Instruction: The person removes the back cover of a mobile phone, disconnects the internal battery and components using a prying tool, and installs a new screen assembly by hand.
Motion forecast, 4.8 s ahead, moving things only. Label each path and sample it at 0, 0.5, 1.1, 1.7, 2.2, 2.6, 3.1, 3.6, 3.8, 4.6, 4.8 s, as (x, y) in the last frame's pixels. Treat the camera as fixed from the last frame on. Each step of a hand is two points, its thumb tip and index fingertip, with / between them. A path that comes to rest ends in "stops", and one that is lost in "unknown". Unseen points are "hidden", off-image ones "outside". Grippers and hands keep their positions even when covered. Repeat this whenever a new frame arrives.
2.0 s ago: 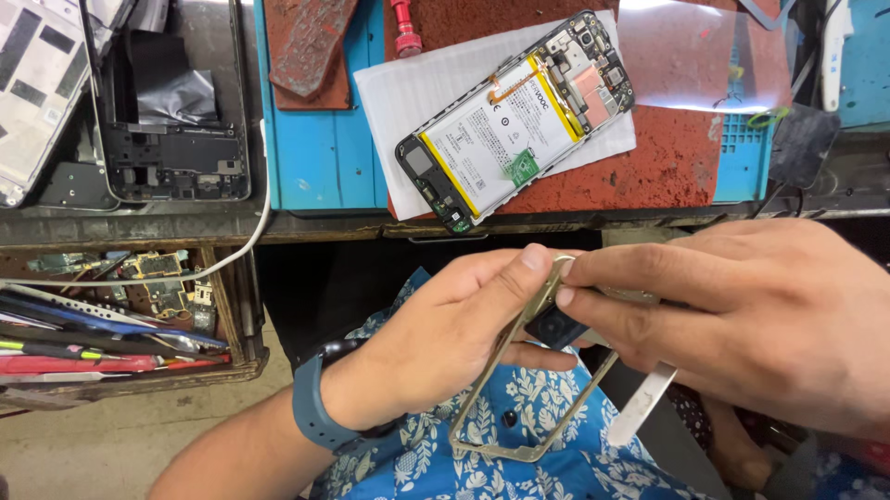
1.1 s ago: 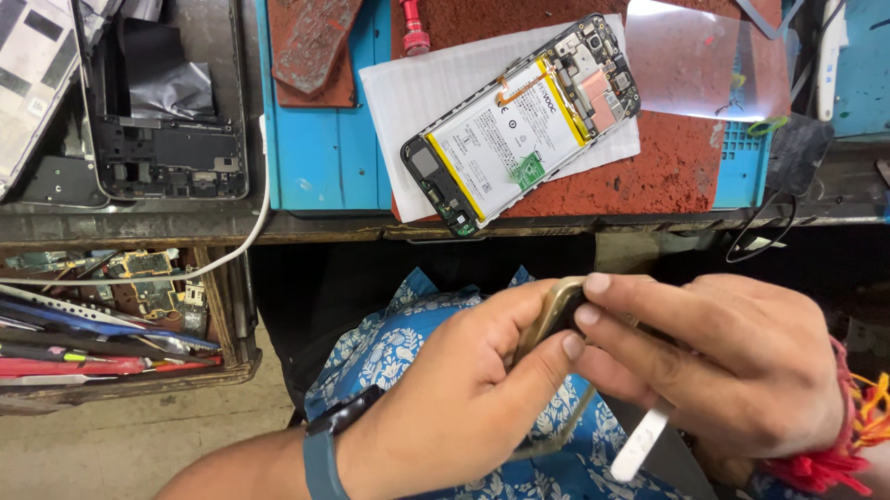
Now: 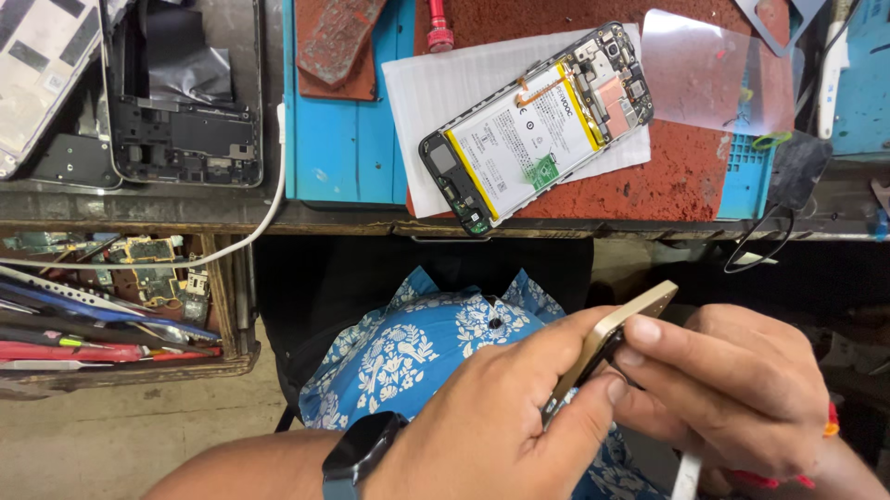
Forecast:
gold phone mid-frame: (591, 354) (603, 378) (592, 370) (594, 368) (587, 358) (595, 355) (603, 346) (598, 345) stops
black camera lens cover: (606, 353) (634, 367) (629, 350) (602, 348) (607, 350) (627, 351) (655, 338) (634, 336) (625, 336) (609, 345) (611, 343)
metal tweezers: (688, 469) (770, 443) (751, 447) (717, 457) (709, 455) (774, 410) (782, 345) (778, 369) (774, 400) (739, 442) (745, 442)
left hand: (608, 392)/(635, 298) (619, 440)/(629, 289) (573, 382)/(625, 293) (585, 397)/(646, 304) (593, 411)/(636, 277) (591, 416)/(624, 281) (599, 412)/(623, 309) (592, 403)/(621, 280) (594, 401)/(626, 275) (576, 405)/(627, 295) (580, 403)/(628, 302)
right hand: (600, 377)/(626, 345) (619, 398)/(719, 350) (638, 395)/(690, 309) (601, 374)/(706, 357) (603, 373)/(676, 350) (631, 381)/(715, 324) (663, 369)/(721, 295) (641, 366)/(718, 305) (634, 366)/(708, 320) (617, 359)/(702, 351) (627, 366)/(712, 345)

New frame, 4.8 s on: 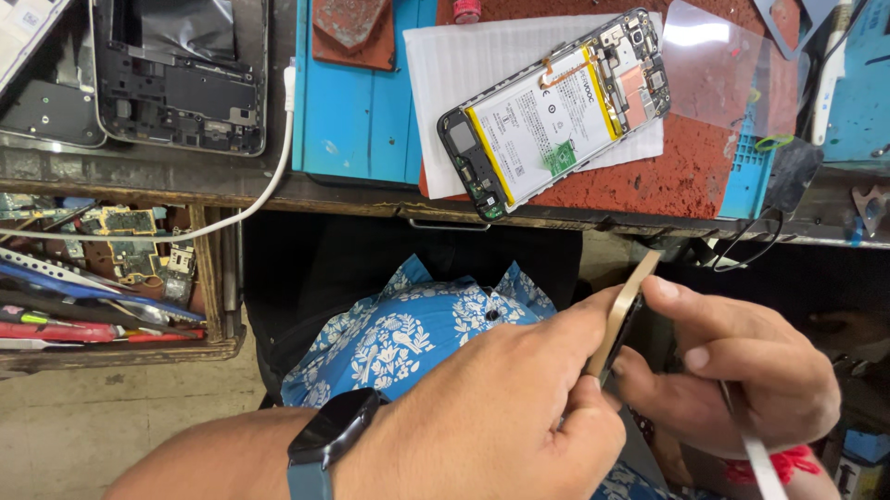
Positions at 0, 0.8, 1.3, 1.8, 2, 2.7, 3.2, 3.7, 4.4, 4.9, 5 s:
gold phone mid-frame: (609, 336) (608, 347) (624, 346) (624, 348) (627, 348) (618, 345) (608, 380) (594, 363) (583, 355) (609, 348) (599, 344)
black camera lens cover: (620, 337) (641, 349) (641, 352) (639, 346) (641, 352) (628, 347) (661, 333) (601, 307) (588, 306) (609, 343) (603, 330)
metal tweezers: (748, 437) (799, 390) (799, 413) (764, 439) (769, 441) (748, 449) (819, 331) (756, 410) (775, 100) (795, 147) (795, 147)
left hand: (596, 395)/(641, 297) (602, 409)/(625, 365) (623, 426)/(632, 275) (608, 422)/(623, 277) (608, 425)/(625, 284) (620, 418)/(637, 282) (613, 388)/(650, 317) (603, 330)/(637, 285) (584, 330)/(620, 290) (608, 373)/(634, 318) (600, 360)/(598, 320)
right hand: (631, 361)/(718, 342) (646, 378)/(739, 330) (648, 380)/(725, 333) (651, 383)/(712, 349) (668, 385)/(721, 352) (609, 356)/(653, 327) (674, 379)/(717, 287) (607, 360)/(688, 298) (787, 159)/(795, 134) (632, 353)/(621, 295) (627, 342)/(612, 292)

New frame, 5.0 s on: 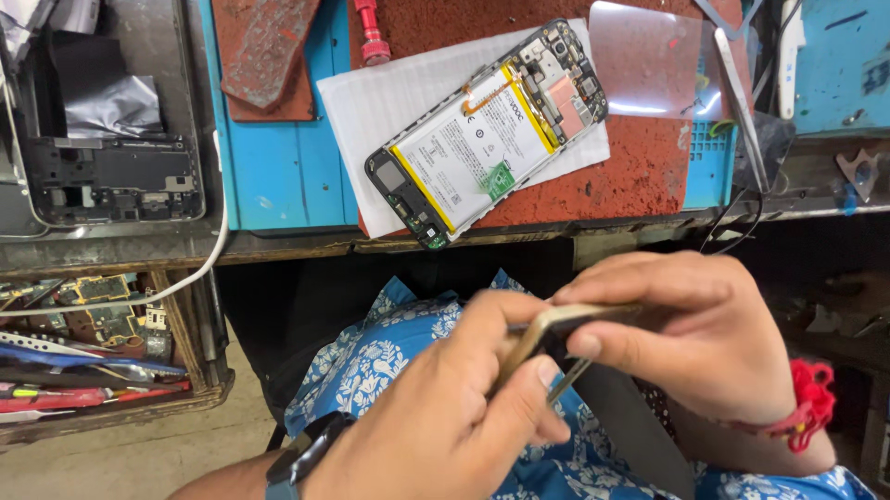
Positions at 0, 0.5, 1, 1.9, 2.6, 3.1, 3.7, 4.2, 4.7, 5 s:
gold phone mid-frame: (553, 354) (535, 391) (548, 407) (544, 352) (534, 350) (482, 367) (495, 384) (531, 197) (496, 128) (482, 128)
black camera lens cover: (556, 339) (522, 312) (529, 314) (546, 279) hidden hidden hidden hidden hidden hidden
left hand: (548, 373)/(551, 329) (522, 329)/(539, 299) (516, 313)/(552, 289) (497, 281)/(552, 255) (467, 284)/(525, 262) (431, 292)/(472, 251) (528, 299)/(539, 237) (341, 286)/(281, 174) (424, 268)/(352, 155) (422, 259)/(367, 167)
right hand: (584, 348)/(566, 297) (558, 303)/(535, 279) (591, 265)/(543, 270) (556, 319)/(568, 279) (773, 189)/(793, 163) (721, 261)/(762, 227) (618, 332)/(602, 308) (668, 160)/(655, 131) (626, 91)/(617, 62) (607, 88)/(604, 60)

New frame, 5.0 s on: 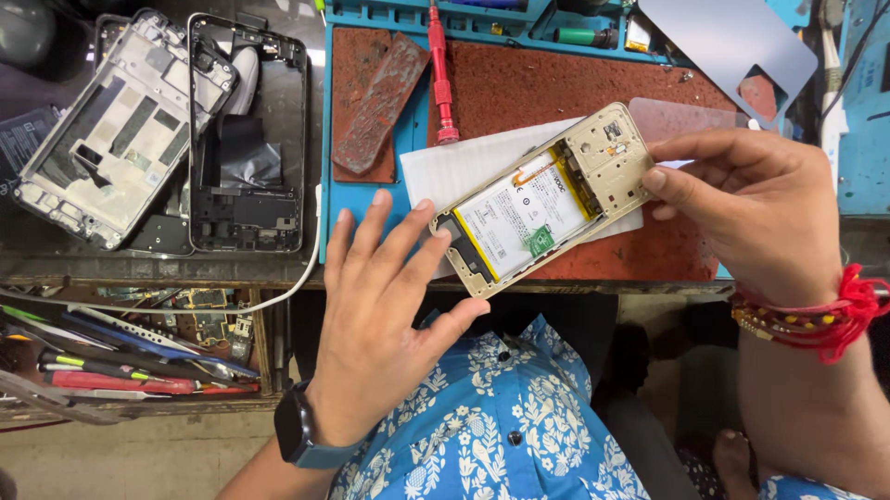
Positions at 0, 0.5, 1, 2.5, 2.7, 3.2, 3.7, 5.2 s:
gold phone mid-frame: (542, 200) (545, 204) (571, 201) (574, 223) (573, 223) (593, 193) (589, 139) (582, 155)
opened phone with exposed battery: (531, 208) (531, 208) (531, 208) (550, 227) (551, 227) (559, 229) stops
metal tweezers: (795, 150) (795, 150) (795, 150) (795, 150) (795, 150) (795, 150) (817, 168) (798, 299)
left hand: (480, 309)/(444, 231) (536, 317)/(505, 194) (537, 291)/(515, 139) (516, 298)/(540, 150) (515, 300)/(540, 152) (527, 236)/(526, 154) (506, 160)/(517, 106) (482, 174)/(516, 102)
right hand: (657, 175)/(656, 151) (649, 195)/(654, 152) (653, 219)/(680, 132) (672, 212)/(681, 154) (649, 241)/(656, 178) (784, 189)/(799, 150) (794, 200)/(825, 165) (825, 275)/(844, 255)

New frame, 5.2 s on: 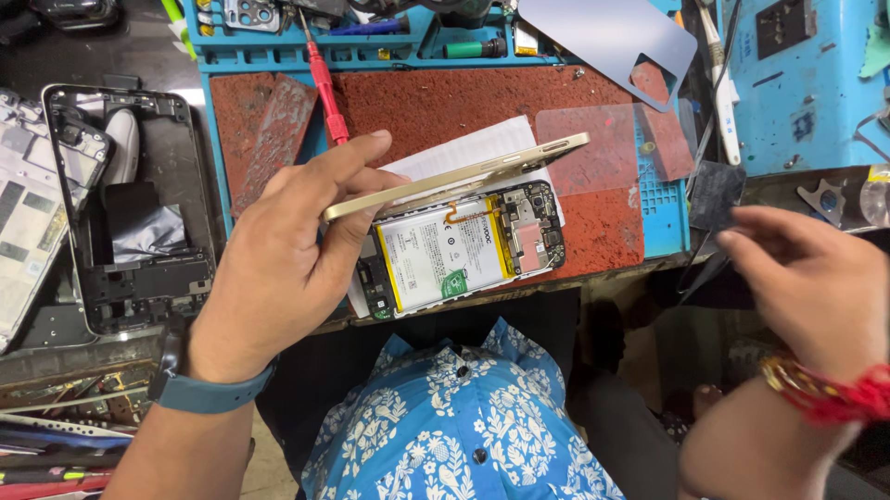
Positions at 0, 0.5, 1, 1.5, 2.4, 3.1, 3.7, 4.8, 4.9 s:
gold phone mid-frame: (459, 178) (460, 184) (467, 192) (469, 204) (466, 192) (461, 190) (462, 201) (456, 182) (463, 186)
metal tweezers: (709, 264) (735, 434) (605, 262) (558, 235) (565, 203) (583, 133) (584, 165) (539, 193) (580, 201)
left hand: (368, 212)/(378, 139) (367, 221)/(380, 145) (362, 233)/(387, 148) (361, 242)/(395, 167) (361, 234)/(390, 172) (370, 236)/(385, 172) (362, 246)/(391, 186) (367, 230)/(378, 133) (361, 238)/(387, 141)
right hand: (729, 237)/(742, 214) (709, 498)/(720, 494) (567, 244)/(591, 244) (528, 229)/(550, 223) (559, 213)/(586, 191) (576, 161)/(584, 140) (568, 182)/(588, 172) (534, 229)/(529, 201) (560, 229)/(559, 197)

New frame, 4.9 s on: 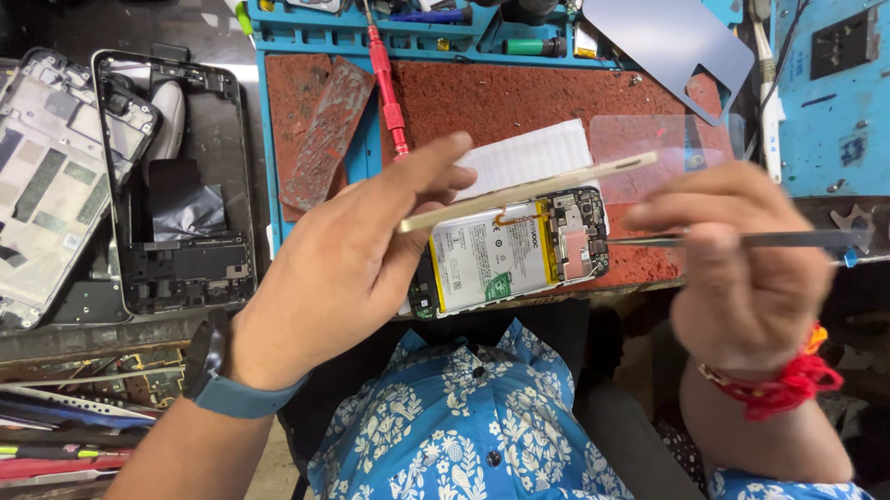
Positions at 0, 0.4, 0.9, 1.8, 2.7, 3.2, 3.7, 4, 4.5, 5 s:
gold phone mid-frame: (528, 192) (520, 243) (511, 244) (512, 245) (508, 256) (510, 274) (540, 314) (543, 417) (559, 452) (541, 443)
opened phone with exposed battery: (505, 253) (505, 253) (505, 253) (507, 249) (503, 259) (506, 276) (536, 317) (540, 422) (562, 457) (543, 439)
metal tweezers: (730, 240) (650, 233) (620, 278) (730, 280) (630, 299) (584, 308) (612, 328) (601, 382) (571, 389) hidden
left hand: (412, 236)/(457, 138) (427, 286)/(487, 259) (464, 372)/(502, 249) (437, 335)/(459, 204) (432, 340)/(445, 190) (452, 376)/(460, 217) (509, 475)/(465, 281) (465, 412)/(508, 300) (514, 467)/(549, 312) (493, 447)/(478, 280)
right hand: (622, 243)/(621, 209) (601, 282)/(615, 209) (579, 301)/(589, 250) (646, 266)/(653, 238) (573, 328)/(539, 318) (559, 320)/(508, 316) (564, 342)/(536, 334) (561, 436)/(519, 396) (589, 433)/(512, 410) (604, 372)/(537, 365)

